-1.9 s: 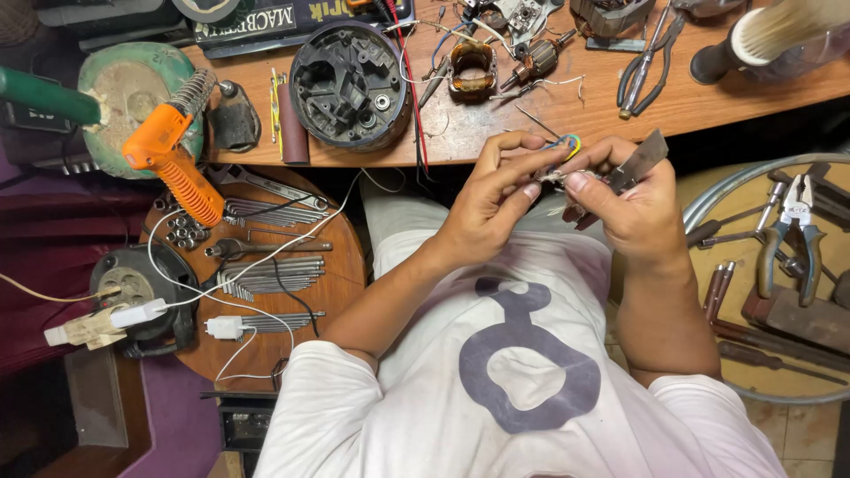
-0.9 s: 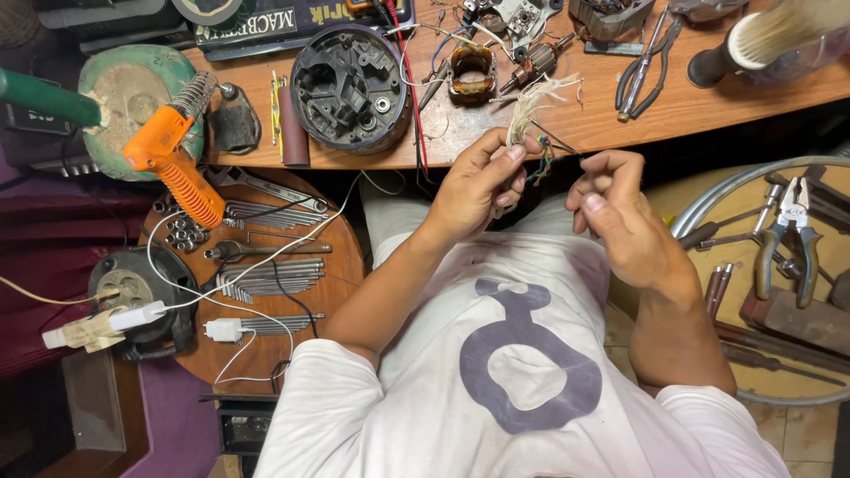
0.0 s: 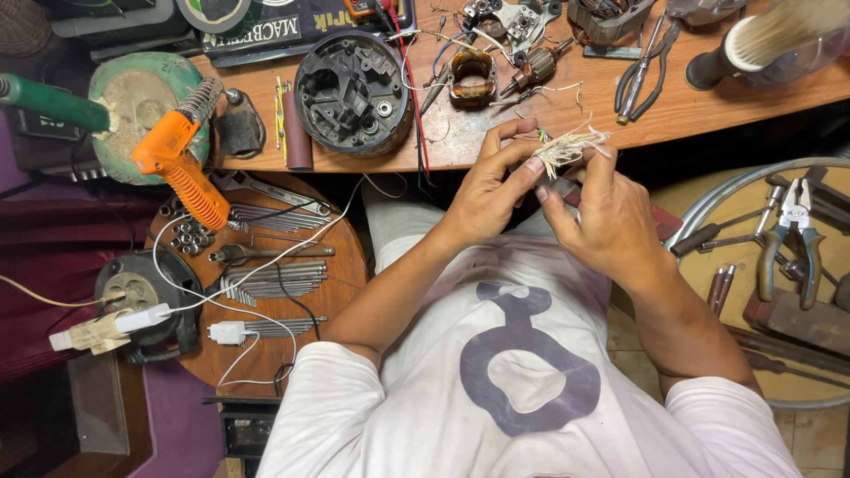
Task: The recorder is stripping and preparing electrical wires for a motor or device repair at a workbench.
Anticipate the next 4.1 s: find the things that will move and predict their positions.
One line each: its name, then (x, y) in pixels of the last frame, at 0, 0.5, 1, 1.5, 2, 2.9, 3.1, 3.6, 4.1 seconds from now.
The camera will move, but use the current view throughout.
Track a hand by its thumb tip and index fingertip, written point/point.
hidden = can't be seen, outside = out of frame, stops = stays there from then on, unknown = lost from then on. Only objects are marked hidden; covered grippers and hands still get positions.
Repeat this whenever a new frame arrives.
grey multi-core cable with frayed white fibres: (542, 159) (538, 159) (531, 161) (535, 162) (538, 158) (519, 185) (535, 178) (549, 173) (530, 157)
red-handled utility knife: (574, 195) (570, 172) (556, 172) (566, 175) (569, 177) (685, 177) (642, 167) (600, 164) (579, 171)
left hand: (537, 161)/(552, 148) (533, 183)/(555, 169) (534, 185)/(556, 175) (522, 184)/(540, 173) (538, 187)/(558, 175) (514, 210)/(529, 160) (510, 206)/(507, 125) (535, 197)/(536, 157) (520, 190)/(532, 171)
right hand: (540, 197)/(579, 157) (553, 177)/(583, 159) (558, 188)/(563, 162) (568, 188)/(573, 163) (566, 192)/(576, 165) (650, 199)/(654, 166) (608, 186)/(610, 155) (548, 176)/(563, 151) (593, 165)/(573, 138)

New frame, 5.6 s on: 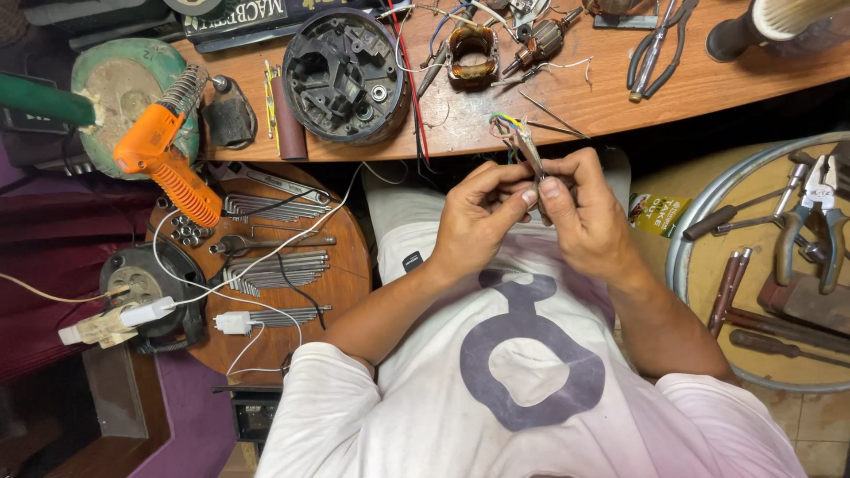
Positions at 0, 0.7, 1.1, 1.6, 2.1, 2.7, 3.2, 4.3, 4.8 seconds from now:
grey multi-core cable with frayed white fibres: (529, 153) (534, 151) (544, 155) (528, 157) (520, 155) (538, 163) (530, 154) (539, 162) (540, 165)
left hand: (531, 192)/(534, 170) (534, 193)/(530, 159) (539, 191)/(539, 159) (527, 179)/(526, 152) (531, 183)/(529, 155) (534, 191)/(534, 163) (529, 188)/(528, 150) (530, 196)/(531, 159) (533, 197)/(533, 164)
right hand: (550, 183)/(541, 169) (548, 190)/(543, 160) (564, 175)/(553, 158) (558, 191)/(549, 157) (547, 196)/(537, 159) (569, 180)/(552, 160) (550, 197)/(542, 159) (571, 189)/(558, 159) (549, 185)/(544, 157)

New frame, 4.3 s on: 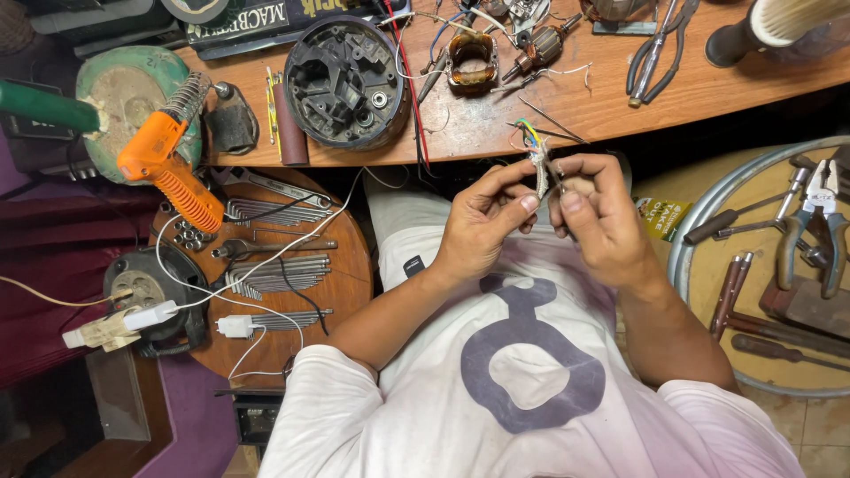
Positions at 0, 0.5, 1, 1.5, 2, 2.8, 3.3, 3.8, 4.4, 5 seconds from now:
red-handled utility knife: (559, 190) (546, 188) (561, 195) (568, 194) (543, 197) (542, 196) (542, 193) (541, 197) (547, 193) (560, 198)
left hand: (531, 201)/(532, 165) (534, 202)/(534, 169) (544, 210)/(545, 176) (533, 202)/(537, 166) (527, 195)/(523, 146) (534, 197)/(518, 138) (537, 204)/(516, 150) (533, 204)/(512, 153) (539, 208)/(521, 155) (540, 201)/(532, 152)
right hand: (572, 194)/(559, 165) (550, 190)/(544, 162) (570, 183)/(558, 168) (582, 185)/(562, 163) (555, 205)/(546, 169) (553, 207)/(545, 165) (547, 201)/(540, 168) (545, 204)/(534, 168) (552, 198)/(540, 164) (573, 192)/(548, 174)

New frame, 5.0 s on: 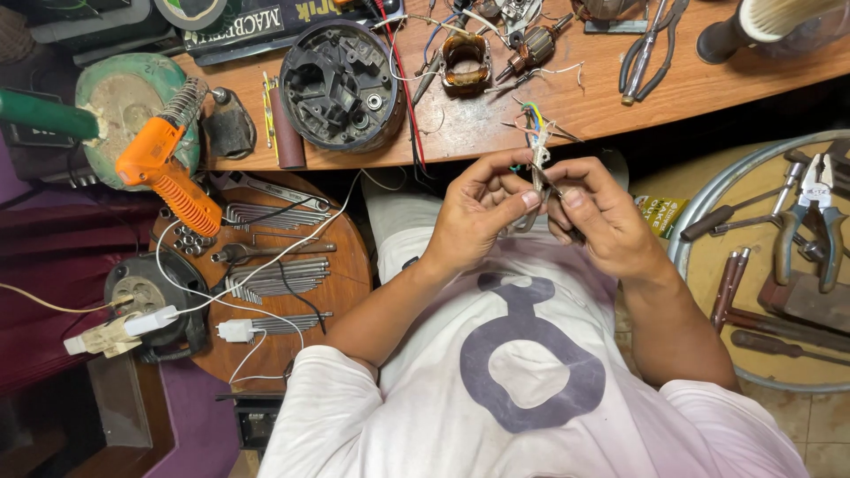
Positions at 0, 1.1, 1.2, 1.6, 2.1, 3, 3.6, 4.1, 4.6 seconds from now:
grey multi-core cable with frayed white fibres: (539, 162) (525, 163) (525, 165) (542, 176) (536, 171) (532, 170) (536, 169) (539, 171) (550, 178)
left hand: (537, 199)/(529, 151) (537, 198)/(528, 172) (534, 201)/(528, 178) (543, 205)/(540, 183) (533, 193)/(533, 173) (539, 204)/(540, 193) (537, 197)/(534, 177) (536, 201)/(539, 189) (549, 201)/(553, 186)
right hand: (571, 190)/(546, 173) (551, 205)/(541, 173) (552, 206)/(541, 175) (572, 193)/(554, 179) (565, 205)/(551, 174) (553, 199)/(547, 178) (561, 204)/(552, 169) (557, 202)/(548, 171) (577, 183)/(559, 171)

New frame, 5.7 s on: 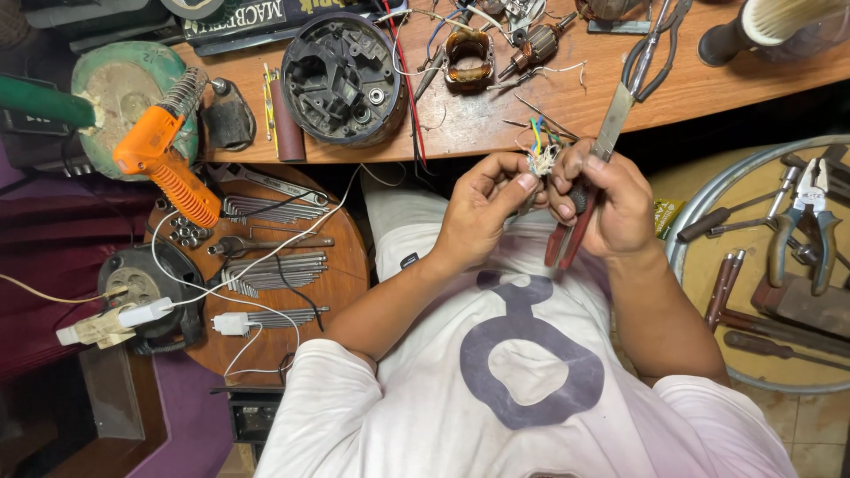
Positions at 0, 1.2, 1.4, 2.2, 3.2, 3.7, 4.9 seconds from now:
left hand: (533, 180)/(538, 171) (521, 169)/(531, 171) (513, 163)/(522, 166) (527, 170)/(528, 174) (522, 168)/(534, 163) (506, 151)/(514, 139) (536, 186)/(534, 137)
right hand: (590, 160)/(572, 168) (558, 171)/(557, 170) (567, 169)/(558, 172) (546, 171)/(554, 173) (542, 186)/(549, 180) (579, 164)/(577, 165) (564, 162)/(565, 178)

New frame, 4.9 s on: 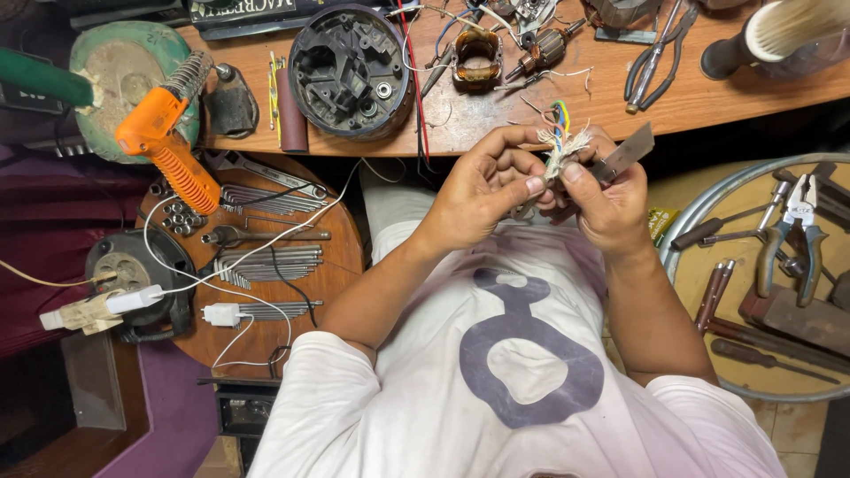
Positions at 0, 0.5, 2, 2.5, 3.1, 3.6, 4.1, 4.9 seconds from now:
grey multi-core cable with frayed white fibres: (555, 159) (549, 155) (552, 158) (529, 148) (528, 148) (531, 146) (484, 144) (522, 147)
red-handled utility knife: (602, 173) (602, 178) (602, 174) (581, 194) (583, 196) (573, 184) (626, 165) (581, 187)
left hand: (540, 183)/(540, 134) (549, 187)/(539, 153) (544, 189)/(544, 151) (523, 173)/(517, 140) (524, 176)/(518, 140) (533, 174)/(527, 136) (521, 175)/(495, 137) (517, 177)/(519, 144)
right hand: (568, 161)/(567, 177) (553, 163)/(559, 161) (561, 171)/(562, 174) (564, 194)/(562, 168) (563, 189)/(555, 172) (556, 178)/(557, 155) (615, 157)/(622, 135) (562, 184)/(552, 168)

